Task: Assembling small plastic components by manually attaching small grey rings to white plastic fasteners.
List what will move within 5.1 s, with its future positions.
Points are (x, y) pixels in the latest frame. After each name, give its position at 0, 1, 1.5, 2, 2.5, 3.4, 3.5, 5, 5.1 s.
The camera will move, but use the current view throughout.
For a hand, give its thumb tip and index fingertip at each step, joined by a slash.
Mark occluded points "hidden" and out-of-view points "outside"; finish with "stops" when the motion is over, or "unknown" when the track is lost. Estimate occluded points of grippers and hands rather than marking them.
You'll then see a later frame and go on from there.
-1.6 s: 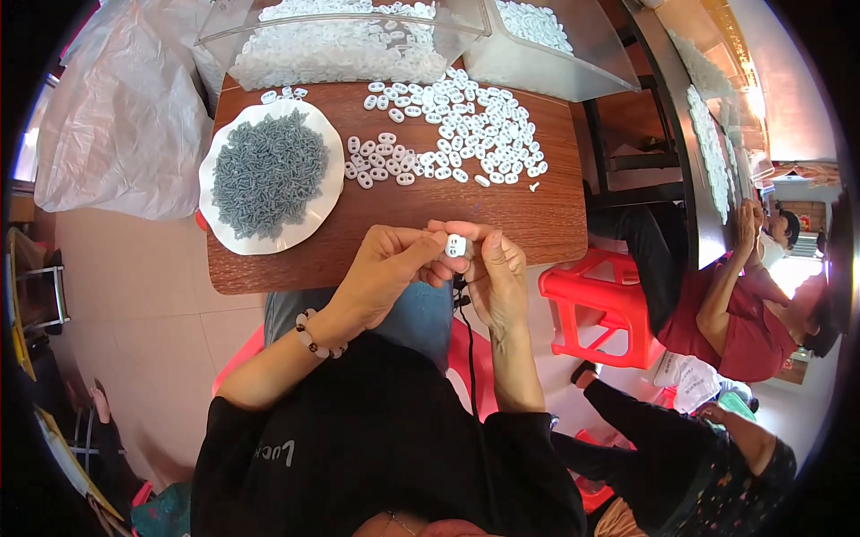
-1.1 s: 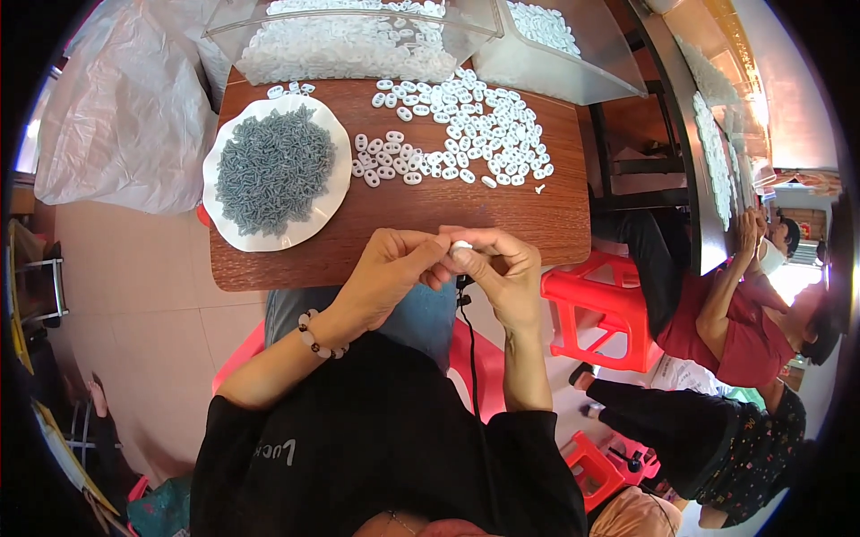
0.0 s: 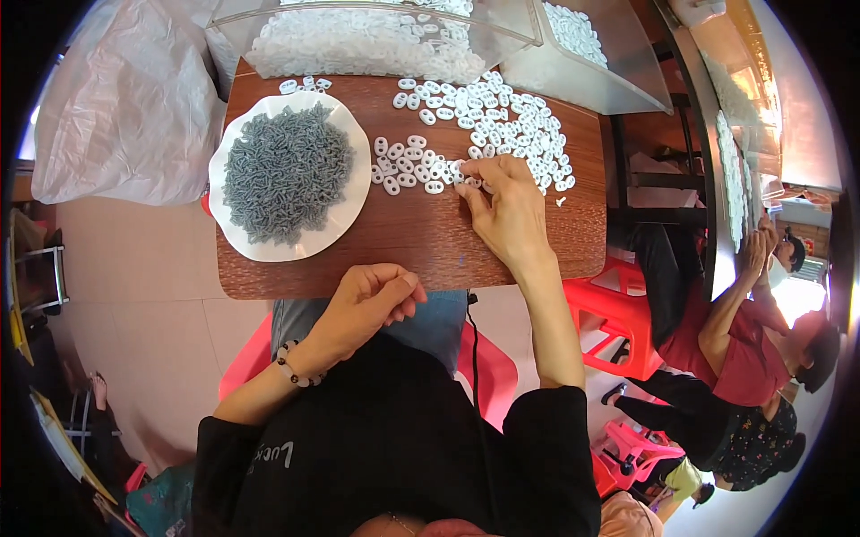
white plastic fastener insert: (468, 180) (464, 174) (467, 244) (444, 250) (453, 267) (439, 266) (440, 265) (448, 258) (447, 258)
left hand: (414, 277)/(420, 303) (416, 277)/(421, 287) (299, 198)/(297, 183) (319, 191)/(320, 192) (429, 266)/(424, 269) (426, 267)/(420, 269) (426, 266)/(420, 269) (437, 258)/(438, 260) (437, 259)/(438, 262)
right hand: (467, 186)/(470, 168) (465, 180)/(465, 171) (473, 247)/(471, 241) (449, 249)/(450, 242) (459, 266)/(459, 260) (445, 266)/(447, 260) (445, 266)/(446, 260) (455, 259)/(454, 252) (454, 260)/(453, 253)

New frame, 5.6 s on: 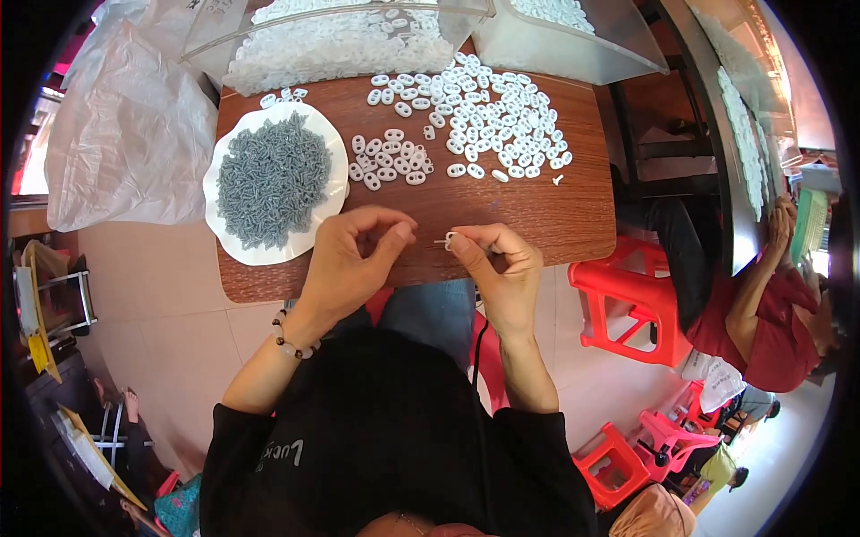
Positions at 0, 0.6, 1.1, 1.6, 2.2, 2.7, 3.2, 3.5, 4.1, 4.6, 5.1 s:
white plastic fastener insert: (450, 240) (483, 252) (472, 252) (447, 274) (444, 283) (441, 280) (441, 281) (440, 282) (437, 295) (440, 316) (437, 322)
white oval fastener shell: (415, 177) (424, 205) (433, 229) (426, 265) (420, 271) (421, 271) (421, 271) (421, 271) (424, 292) (428, 312) (429, 322)
small grey spring: (439, 242) (472, 252) (462, 249) (438, 273) (434, 281) (432, 278) (432, 279) (431, 278) hidden hidden hidden
left hand: (414, 234)/(416, 230) (415, 177)/(410, 174) (423, 219)/(430, 224) (417, 262)/(428, 246) (408, 267)/(426, 256) (410, 267)/(426, 256) unknown
right hand: (457, 242)/(456, 236) (488, 251)/(486, 246) (481, 251)/(476, 246) (459, 271)/(450, 272) (452, 277)/(453, 282) (450, 274)/(454, 282) (451, 275)/(455, 283) (449, 276)/(453, 284) (440, 298)/(443, 291) (435, 333)/(415, 282) (429, 339)/(417, 294)

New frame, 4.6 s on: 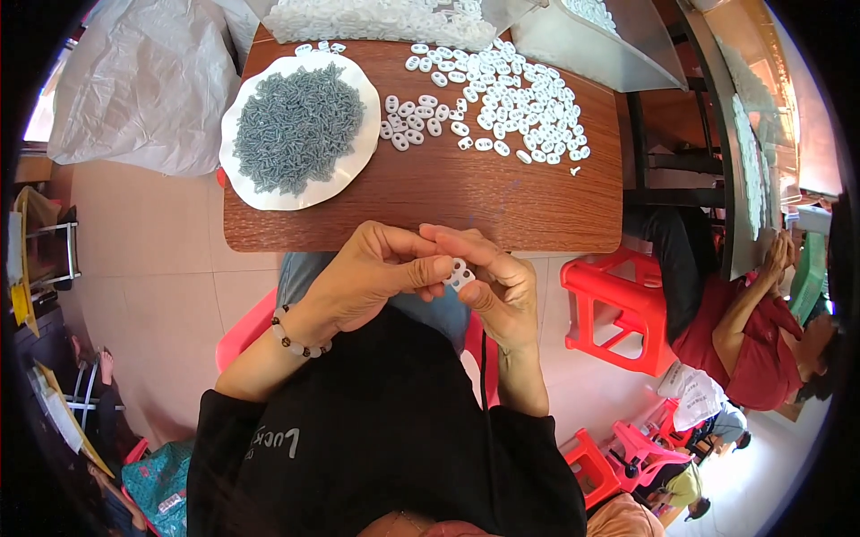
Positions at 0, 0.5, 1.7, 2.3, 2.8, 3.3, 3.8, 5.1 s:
white plastic fastener insert: (464, 278) (459, 285) (466, 249) (483, 233) (654, 21) hidden hidden hidden
white oval fastener shell: (454, 271) (452, 282) (460, 247) (476, 230) (653, 17) hidden hidden hidden
white plastic fastener insert: (465, 142) (465, 142) (465, 142) (465, 142) (465, 142) (465, 142) (466, 142) (464, 226)
left hand: (445, 264)/(455, 266) (448, 275)/(454, 277) (459, 243)/(462, 260) (455, 200)/(479, 234) (424, 198)/(447, 223) (420, 206)/(433, 239) (426, 210)/(439, 240) (303, 120)/(298, 117)
right hand: (459, 294)/(441, 241) (452, 300)/(440, 254) (469, 260)/(449, 226) (468, 249)/(470, 200) (642, 27)/(660, 14) (487, 130)/(489, 122) (471, 147)/(473, 134) (468, 230)/(471, 225)

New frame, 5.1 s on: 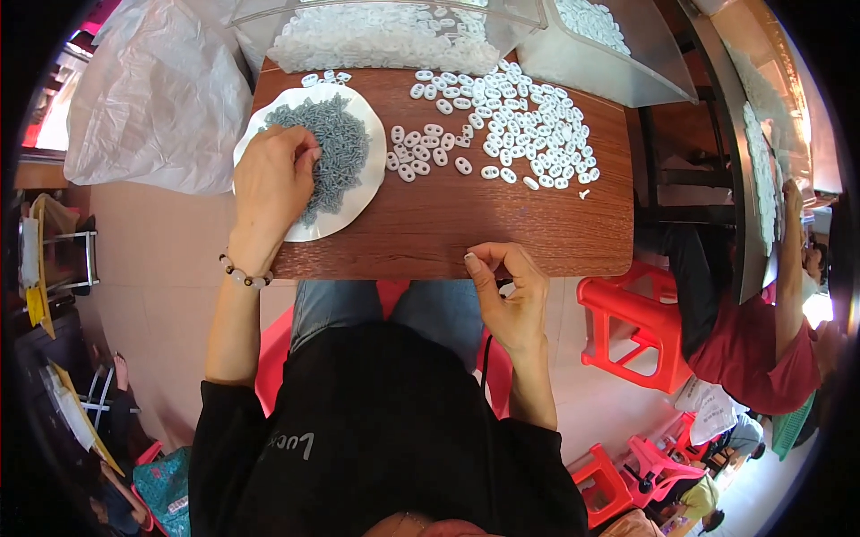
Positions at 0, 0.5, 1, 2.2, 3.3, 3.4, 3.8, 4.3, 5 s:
white plastic fastener insert: (470, 256) (461, 243) (347, 187) (372, 221) (457, 258) (457, 257) (454, 258) (455, 265) (449, 265)
left hand: (314, 152)/(308, 148) (310, 144)/(309, 146) (315, 170)/(312, 157) (369, 218)/(374, 229) (435, 257)/(438, 260) (435, 258)/(438, 261) (439, 256)/(437, 262) (436, 260)/(435, 265) (436, 262)/(433, 268)
right hand: (475, 259)/(477, 254) (465, 247)/(468, 241) (360, 194)/(359, 179) (383, 225)/(385, 217) (459, 265)/(465, 246) (458, 264)/(465, 245) (456, 264)/(463, 250) (460, 267)/(463, 258) (454, 267)/(456, 261)

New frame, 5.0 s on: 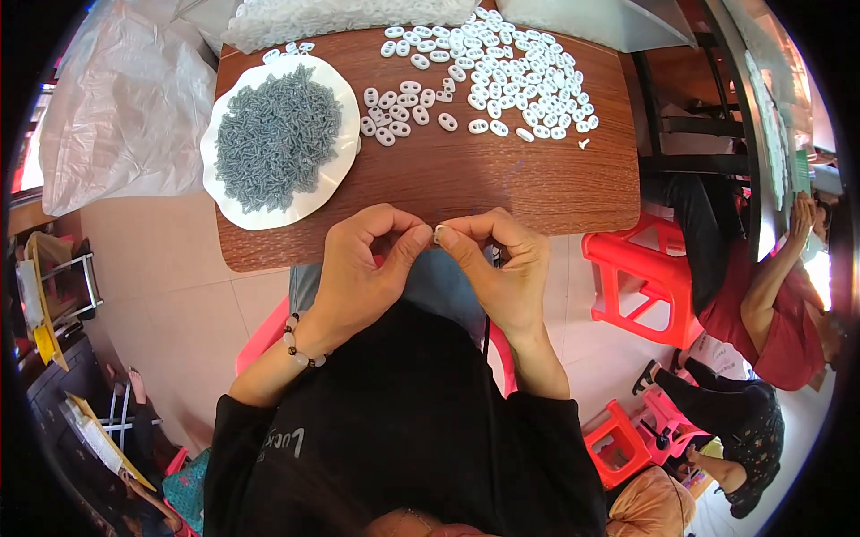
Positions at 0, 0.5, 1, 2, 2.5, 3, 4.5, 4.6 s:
white plastic fastener insert: (439, 234) (434, 234) (448, 225) (446, 226) (450, 229) (500, 234) (464, 246) (462, 246)
small grey spring: (433, 235) (436, 228) (439, 222) (436, 223) (440, 229) (488, 230) (454, 242) (453, 242)
white oval fastener shell: (478, 126) (478, 126) (478, 126) (478, 126) (478, 126) hidden (446, 244) (445, 243)
left hand: (425, 232)/(422, 238) (424, 232)/(421, 237) (413, 211)/(430, 222) (420, 220)/(442, 235) (419, 220)/(440, 228) (482, 138)/(476, 120) (439, 250)/(444, 237) (438, 249)/(444, 237)
right hand: (445, 235)/(447, 228) (440, 237)/(442, 230) (456, 227)/(454, 219) (454, 228)/(452, 220) (458, 230)/(456, 223) (506, 236)/(503, 234) (479, 240)/(463, 241) (478, 239)/(462, 240)

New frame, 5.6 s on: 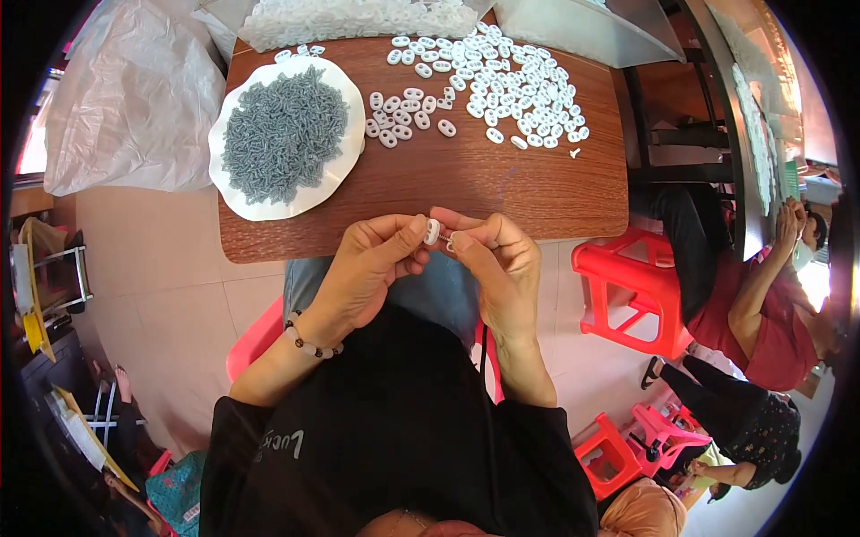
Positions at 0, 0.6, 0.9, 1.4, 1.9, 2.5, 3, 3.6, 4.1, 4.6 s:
white plastic fastener insert: (451, 244) (446, 241) (442, 246) (456, 284) (453, 286) (452, 294) (452, 299) (474, 226) (474, 218) hidden
white oval fastener shell: (431, 231) (431, 230) (433, 242) (440, 277) (437, 281) (436, 289) (438, 293) (464, 222) (467, 212) hidden
left hand: (416, 221)/(436, 230) (415, 224)/(432, 229) (424, 236)/(436, 240) (441, 268)/(448, 279) (442, 275)/(449, 285) (440, 283)/(453, 288) (443, 289)/(451, 304) (451, 207)/(472, 235) (450, 201)/(472, 228) (416, 215)/(438, 230)
right hand: (460, 238)/(461, 246) (456, 235)/(456, 243) (450, 245)/(452, 249) (458, 292)/(427, 245) (452, 305)/(428, 256) (444, 312)/(427, 267) (442, 310)/(429, 273) (507, 231)/(457, 196) (476, 223)/(463, 194) outside

